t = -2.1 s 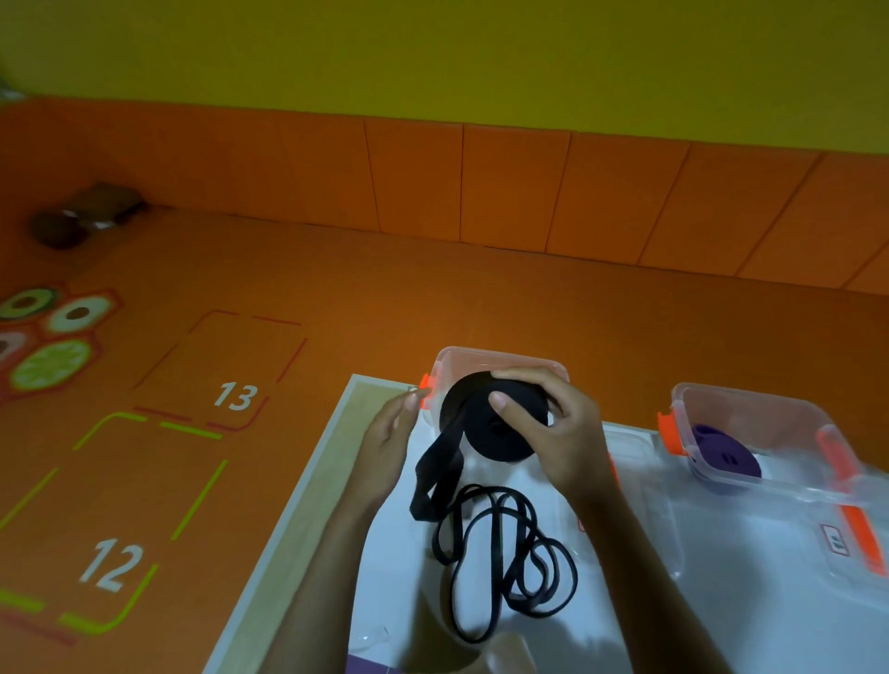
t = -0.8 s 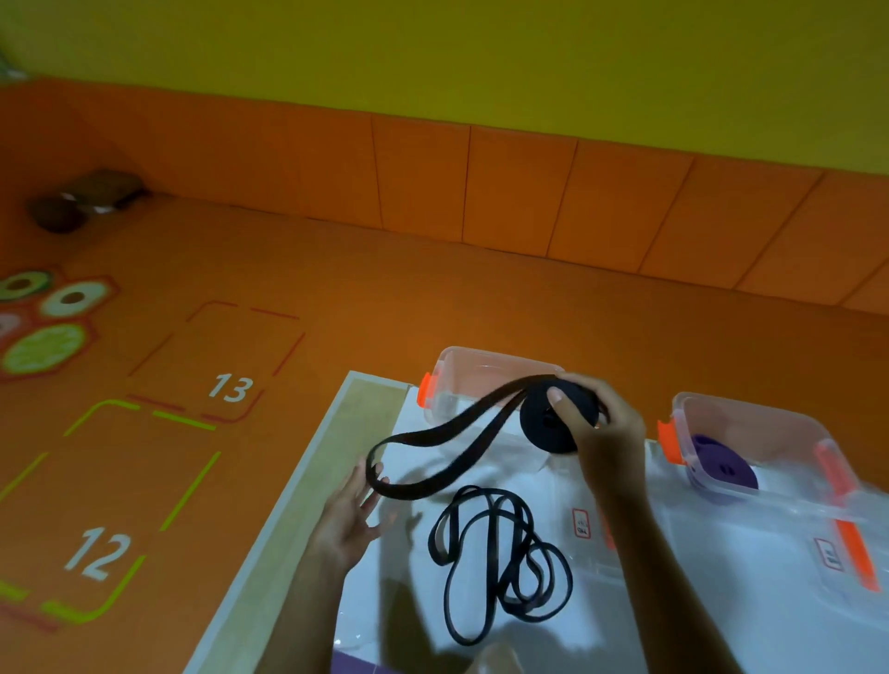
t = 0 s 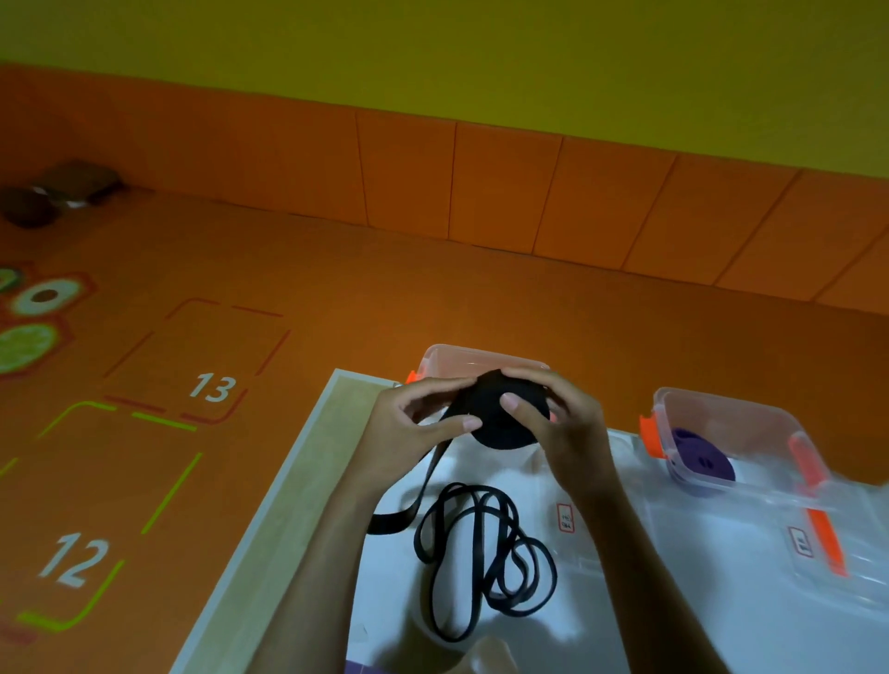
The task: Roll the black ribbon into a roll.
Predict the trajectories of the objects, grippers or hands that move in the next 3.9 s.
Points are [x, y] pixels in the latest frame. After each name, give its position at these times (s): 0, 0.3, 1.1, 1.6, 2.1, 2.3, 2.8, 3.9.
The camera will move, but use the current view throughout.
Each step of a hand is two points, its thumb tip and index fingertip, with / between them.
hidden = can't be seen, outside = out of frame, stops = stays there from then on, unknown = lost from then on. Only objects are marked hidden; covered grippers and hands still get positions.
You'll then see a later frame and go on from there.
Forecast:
wide black ribbon: [501, 411] [481, 400] [487, 404] [488, 421] [502, 410] [496, 420] [482, 429] [466, 456]
left hand: [476, 417]/[471, 377] [460, 404]/[450, 368] [468, 400]/[460, 366] [467, 412]/[461, 387] [469, 411]/[467, 380] [464, 411]/[460, 388] [450, 425]/[448, 391] [441, 436]/[427, 422]
right hand: [506, 396]/[508, 368] [493, 398]/[500, 374] [509, 391]/[512, 361] [492, 408]/[503, 381] [516, 396]/[528, 375] [510, 408]/[529, 388] [496, 409]/[498, 378] [474, 435]/[476, 414]

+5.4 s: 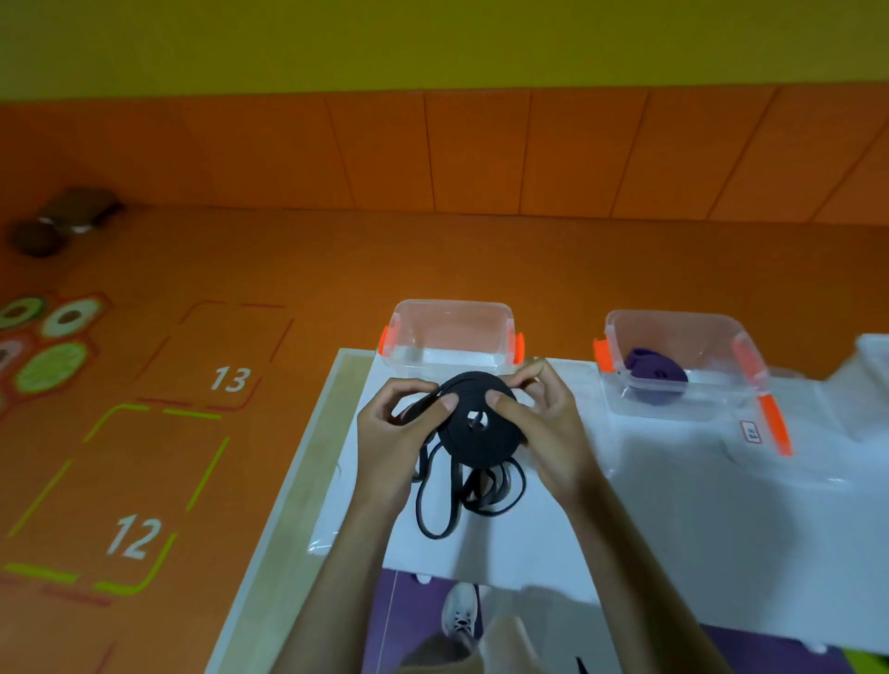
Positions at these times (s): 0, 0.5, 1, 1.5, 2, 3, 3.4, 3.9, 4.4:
wide black ribbon: [478, 420] [508, 449] [481, 404] [445, 322] [447, 319] [453, 362] [451, 350] stops
left hand: [451, 397]/[436, 388] [462, 441]/[449, 421] [419, 385]/[427, 391] [415, 335]/[405, 324] [425, 317]/[418, 309] [432, 350]/[432, 351] [432, 342]/[433, 338] [403, 380]/[413, 369] [423, 480]/[407, 458]
right hand: [489, 393]/[510, 392] [528, 421]/[523, 395] [497, 377]/[501, 367] [464, 306]/[467, 299] [463, 317]/[467, 314] [466, 358]/[465, 362] [463, 338]/[477, 337] [483, 408]/[478, 401] [494, 476]/[492, 474]

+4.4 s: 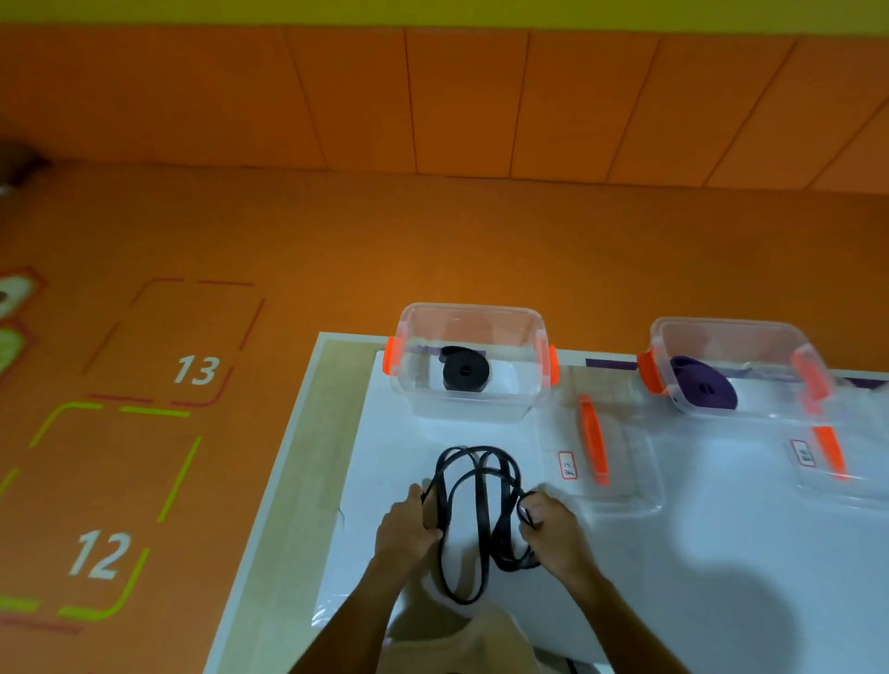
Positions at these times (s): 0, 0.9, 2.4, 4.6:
narrow black ribbon: [482, 517] [476, 525] [469, 475] [462, 460]
left hand: [445, 532]/[423, 502] [451, 543]/[463, 524] [435, 411]/[434, 392] [453, 392]/[451, 368]
right hand: [530, 526]/[530, 526] [484, 543]/[469, 500] [459, 394]/[461, 378] [468, 397]/[461, 385]

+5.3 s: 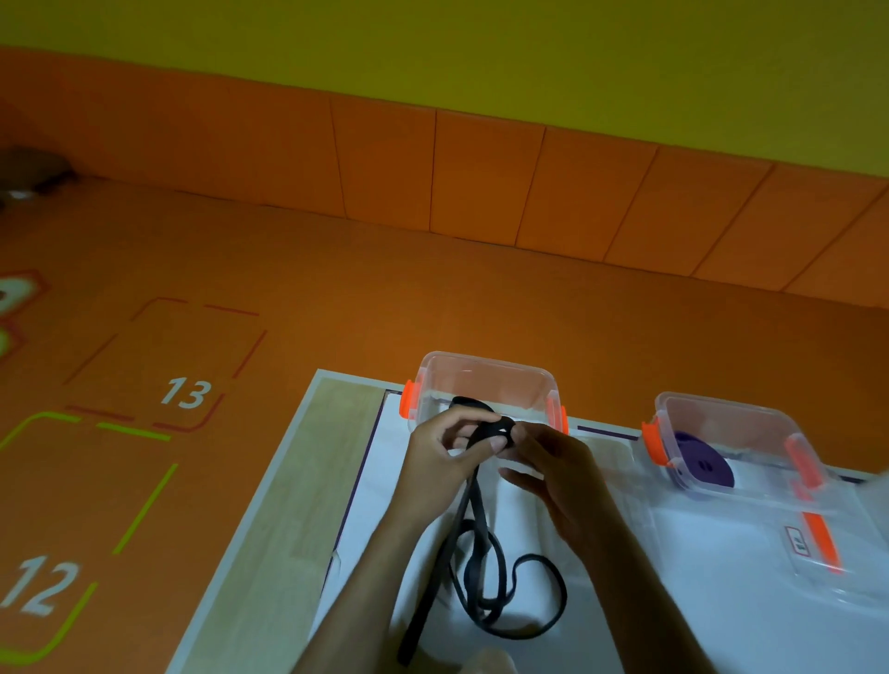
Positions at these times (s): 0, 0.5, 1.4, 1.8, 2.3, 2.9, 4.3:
narrow black ribbon: [486, 438] [501, 433] [497, 421] [489, 414] [495, 415] [494, 416] [501, 405]
left hand: [499, 438]/[498, 418] [506, 440]/[497, 423] [499, 426]/[492, 407] [482, 412]/[477, 392] [483, 418]/[484, 398] [486, 415]/[488, 386] [492, 408]/[489, 378]
right hand: [515, 425]/[500, 429] [517, 434]/[514, 436] [512, 430]/[522, 423] [499, 422]/[503, 401] [504, 421]/[508, 394] [508, 415]/[514, 410] [509, 419]/[512, 392]

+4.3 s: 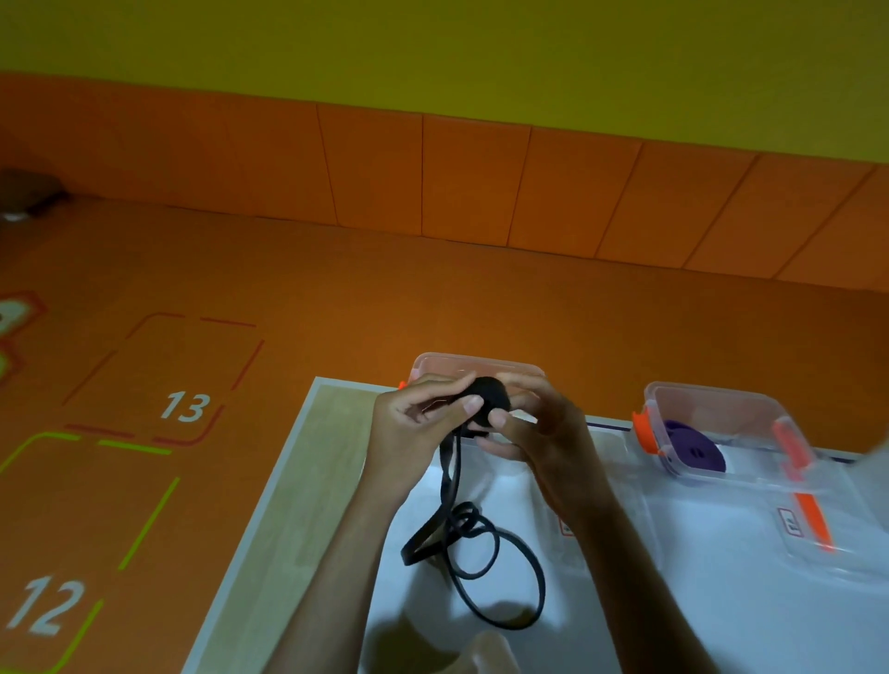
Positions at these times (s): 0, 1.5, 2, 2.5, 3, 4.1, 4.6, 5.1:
narrow black ribbon: [485, 400] [505, 384] [489, 389] [484, 398] [481, 405] [487, 395] [487, 395] [483, 406]
right hand: [493, 414]/[495, 387] [518, 387]/[518, 387] [511, 388]/[507, 384] [497, 401]/[500, 391] [495, 408]/[496, 403] [503, 393]/[505, 389] [504, 400]/[510, 389] [494, 403]/[497, 400]

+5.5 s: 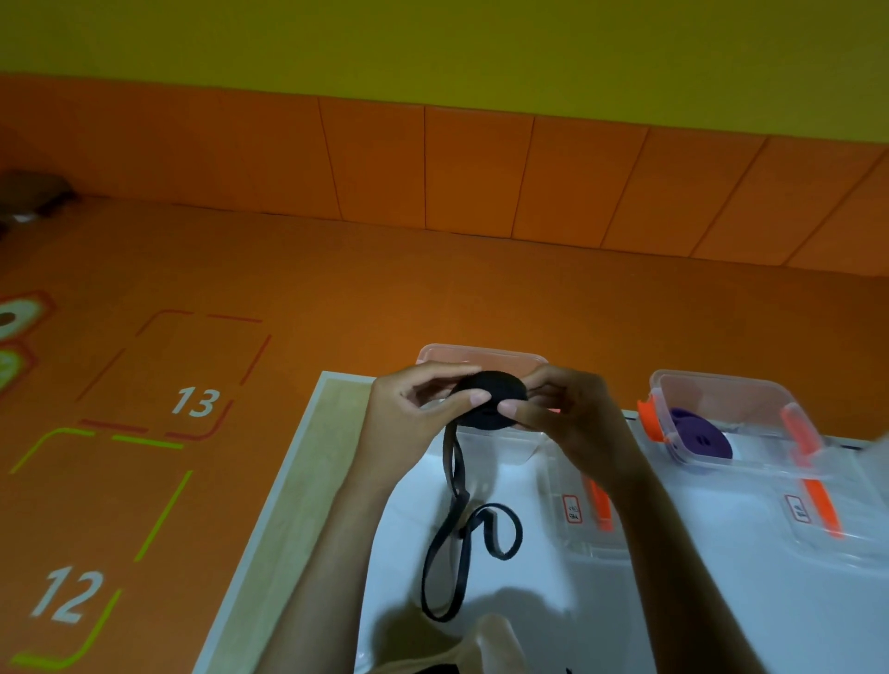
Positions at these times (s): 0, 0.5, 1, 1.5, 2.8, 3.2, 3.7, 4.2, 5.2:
narrow black ribbon: [489, 399] [488, 395] [483, 396] [486, 389] [491, 363] [492, 368] [489, 381] [503, 384] [490, 387]
left hand: [480, 394]/[474, 369] [476, 399]/[470, 369] [470, 396]/[468, 373] [471, 391]/[470, 367] [472, 352]/[480, 313] [481, 360]/[479, 321] [479, 370]/[481, 344] [472, 378]/[481, 356] [478, 367]/[465, 344]
right hand: [500, 403]/[506, 398] [497, 398]/[505, 387] [504, 399]/[501, 402] [502, 395]/[505, 386] [521, 346]/[512, 329] [521, 343]/[510, 329] [506, 360]/[492, 337] [515, 344]/[508, 326] [512, 362]/[515, 336]

